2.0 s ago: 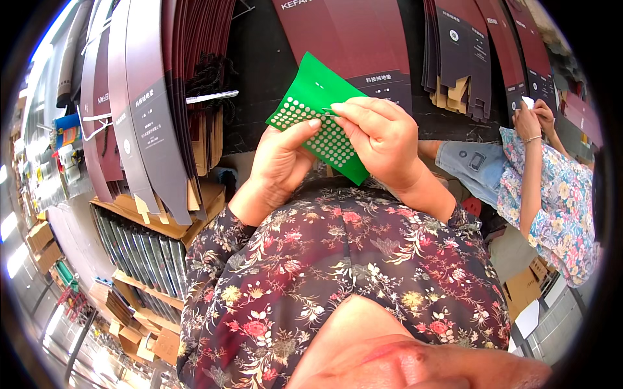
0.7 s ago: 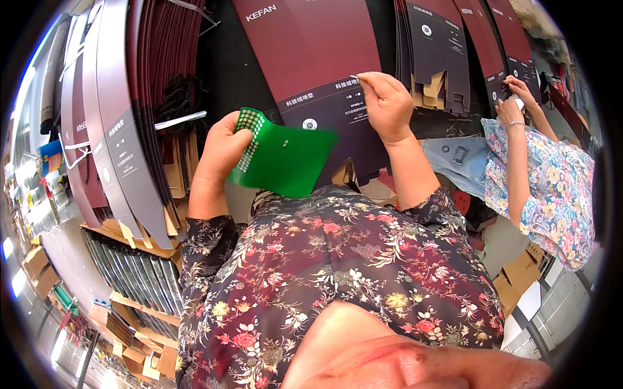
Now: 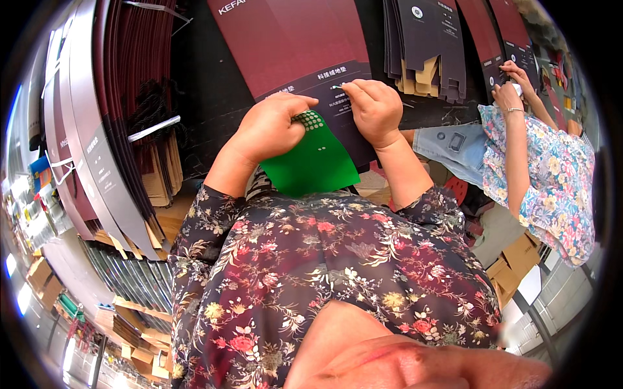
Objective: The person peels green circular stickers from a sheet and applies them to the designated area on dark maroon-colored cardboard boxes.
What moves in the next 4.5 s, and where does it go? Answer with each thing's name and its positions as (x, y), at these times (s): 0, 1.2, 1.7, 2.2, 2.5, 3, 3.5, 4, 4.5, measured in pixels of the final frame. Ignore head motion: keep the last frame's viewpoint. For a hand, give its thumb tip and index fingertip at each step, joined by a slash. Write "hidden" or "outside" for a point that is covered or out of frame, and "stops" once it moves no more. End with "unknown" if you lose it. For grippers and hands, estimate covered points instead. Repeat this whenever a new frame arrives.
green sticker sheet: (310, 158) (312, 160) (314, 156) (310, 132) (293, 142) (298, 137) (285, 131) (274, 115) (323, 124)
thin metal pick: (340, 88) (336, 89) (362, 97) hidden hidden hidden hidden hidden hidden
flat maroon cardboard box: (82, 122) (82, 122) (82, 122) (82, 122) (82, 122) (120, 82) (143, 35) (147, 10) outside
left hand: (291, 122)/(312, 107) (308, 121)/(311, 117) (294, 118)/(297, 114) (274, 101)/(279, 85) (263, 131)/(264, 121) (272, 133)/(272, 123) (265, 120)/(271, 106) (270, 106)/(268, 99) (283, 115)/(283, 106)
right hand: (353, 93)/(347, 87) (344, 99)/(339, 90) (352, 101)/(363, 88) (351, 92)/(365, 88) (328, 65)/(336, 51) (166, 81)/(189, 40) (177, 81)/(211, 31) outside (427, 1)/outside

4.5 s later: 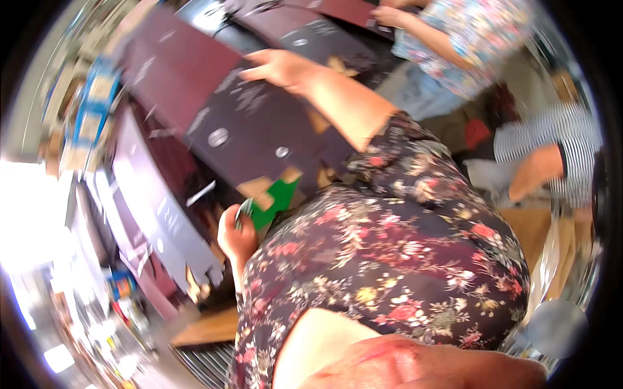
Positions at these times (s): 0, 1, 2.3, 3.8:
green sticker sheet: (273, 201) (262, 195) (251, 205) (238, 204)
flat maroon cardboard box: (219, 97) (251, 126) (203, 154) (203, 154)
left hand: (242, 214)/(239, 208) (237, 198)/(237, 186) (240, 215)/(231, 200) (236, 208)/(224, 198)
right hand: (242, 76)/(245, 61) (287, 108)/(287, 91) (254, 200)/(238, 192) (251, 193)/(233, 190)

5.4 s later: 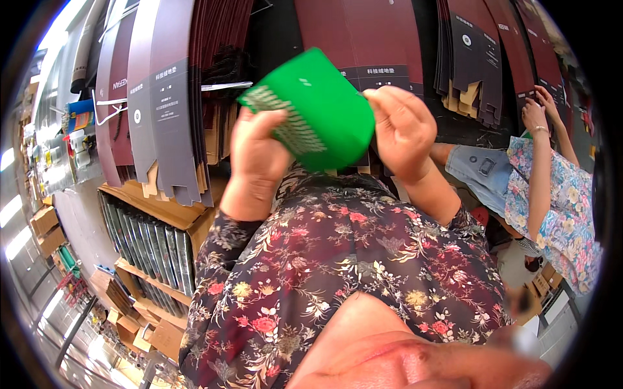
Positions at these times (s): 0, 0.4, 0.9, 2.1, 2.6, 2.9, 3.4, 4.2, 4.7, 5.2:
green sticker sheet: (311, 109) (307, 159) (350, 156) (356, 169) (357, 172) (354, 171) (353, 158) (305, 146) (314, 126) (333, 129)
thin metal pick: (362, 93) (382, 82) (378, 88) (375, 98) (388, 103) (401, 109) (408, 96) (417, 77) (423, 96) (362, 113)
flat maroon cardboard box: (360, 49) (360, 49) (360, 49) (360, 49) (360, 49) (360, 49) (362, 60) (375, 49) (378, 50) (398, 55)
small round green sticker: (351, 98) (377, 82) (372, 89) (372, 97) (370, 98) (373, 94) (379, 87) hidden hidden hidden
left hand: (282, 111)/(279, 88) (259, 134)/(265, 127) (345, 125)/(350, 121) (348, 132)/(352, 128) (353, 130)/(355, 120) (349, 128)/(352, 121) (311, 114)/(323, 108) (281, 150)/(293, 137) (295, 107)/(308, 98) (322, 106)/(332, 95)
right hand: (370, 102)/(371, 94) (390, 87)/(388, 81) (390, 97)/(384, 88) (385, 110)/(380, 97) (393, 108)/(393, 96) (388, 108)/(402, 97) (396, 92)/(404, 86) (396, 90)/(429, 71) (403, 98)/(428, 96) (369, 118)/(375, 96)

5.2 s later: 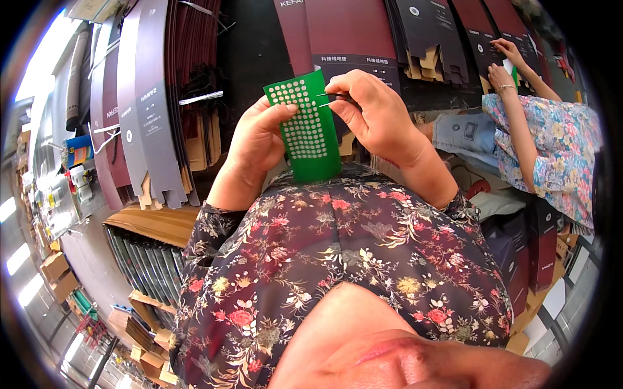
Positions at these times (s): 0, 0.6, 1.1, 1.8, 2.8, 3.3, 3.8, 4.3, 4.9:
green sticker sheet: (305, 124) (315, 122) (314, 130) (308, 114) (306, 106) (309, 105) (274, 101) (309, 147) (320, 159)
thin metal pick: (325, 102) (316, 99) (311, 101) (311, 90) (312, 87) (314, 85) (388, 67) (377, 88) (370, 92)
small round green sticker: hidden hidden hidden hidden (310, 91) (311, 89) (384, 69) (370, 89) (364, 93)
left hand: (290, 105)/(298, 94) (295, 107)/(293, 92) (297, 108)/(288, 94) (296, 101)/(286, 88) (297, 98)/(286, 86) (299, 95)/(287, 82) (231, 82)/(241, 65) (329, 112)/(336, 113) (341, 121)/(345, 122)
right hand: (333, 106)/(333, 84) (330, 107)/(326, 94) (328, 109)/(322, 98) (328, 100)/(320, 87) (328, 95)/(322, 84) (327, 88)/(327, 81) (393, 72)/(395, 67) (385, 94)/(384, 88) (380, 102)/(377, 92)

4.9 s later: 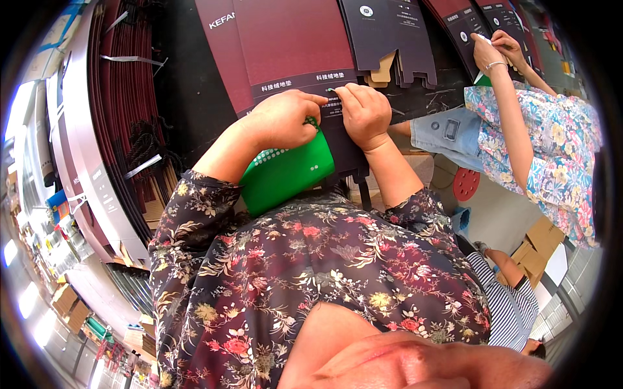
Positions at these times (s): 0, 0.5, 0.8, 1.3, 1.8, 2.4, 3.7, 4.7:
green sticker sheet: (288, 170) (294, 167) (290, 166) (275, 175) (259, 178) (263, 165) (236, 158) (248, 159)
thin metal pick: (333, 89) (341, 92) (346, 93) hidden hidden hidden hidden (245, 126)
flat maroon cardboard box: (80, 156) (80, 156) (80, 156) (80, 156) (80, 156) (129, 107) (267, 72) (252, 77)
small round green sticker: (328, 89) (328, 92) (323, 90) (314, 87) hidden hidden hidden hidden
left hand: (305, 127)/(310, 126) (310, 120)/(312, 117) (310, 126)/(310, 119) (277, 139)/(280, 133) (235, 187)/(239, 177) (244, 174)/(244, 166) (227, 123)/(231, 114) (237, 140)/(235, 128)
right hand: (345, 98)/(341, 89) (341, 102)/(337, 90) (353, 101)/(351, 90) (331, 91)/(341, 72) (192, 97)/(203, 90) (154, 81)/(165, 67) (302, 96)/(310, 66) (266, 136)/(249, 116)

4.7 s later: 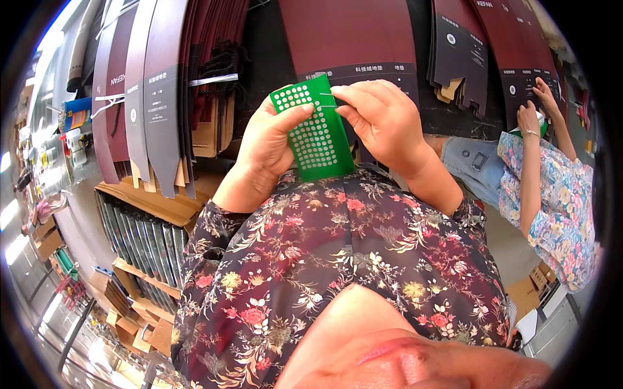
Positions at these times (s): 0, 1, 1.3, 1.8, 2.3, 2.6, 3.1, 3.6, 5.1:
green sticker sheet: (313, 128) (321, 123) (321, 125) (321, 125) (322, 124) (323, 124) (321, 124) (322, 124) (319, 148)
thin metal pick: (327, 95) (329, 96) (330, 98) (329, 94) (331, 96) (333, 95) (332, 92) (333, 95) (368, 87)
small round green sticker: hidden hidden hidden hidden hidden (327, 95) (325, 95) (327, 95) (363, 86)
left hand: (310, 106)/(309, 93) (315, 106)/(306, 93) (317, 108)/(308, 95) (316, 104)/(305, 86) (318, 105)/(307, 85) (319, 105)/(308, 84) (318, 105)/(305, 83) (319, 106)/(306, 82) (337, 110)/(341, 109)
right hand: (342, 112)/(337, 88) (346, 105)/(341, 93) (347, 106)/(342, 95) (345, 106)/(342, 95) (346, 103)/(345, 93) (347, 101)/(347, 93) (345, 104)/(344, 92) (347, 102)/(347, 92) (379, 94)/(375, 85)

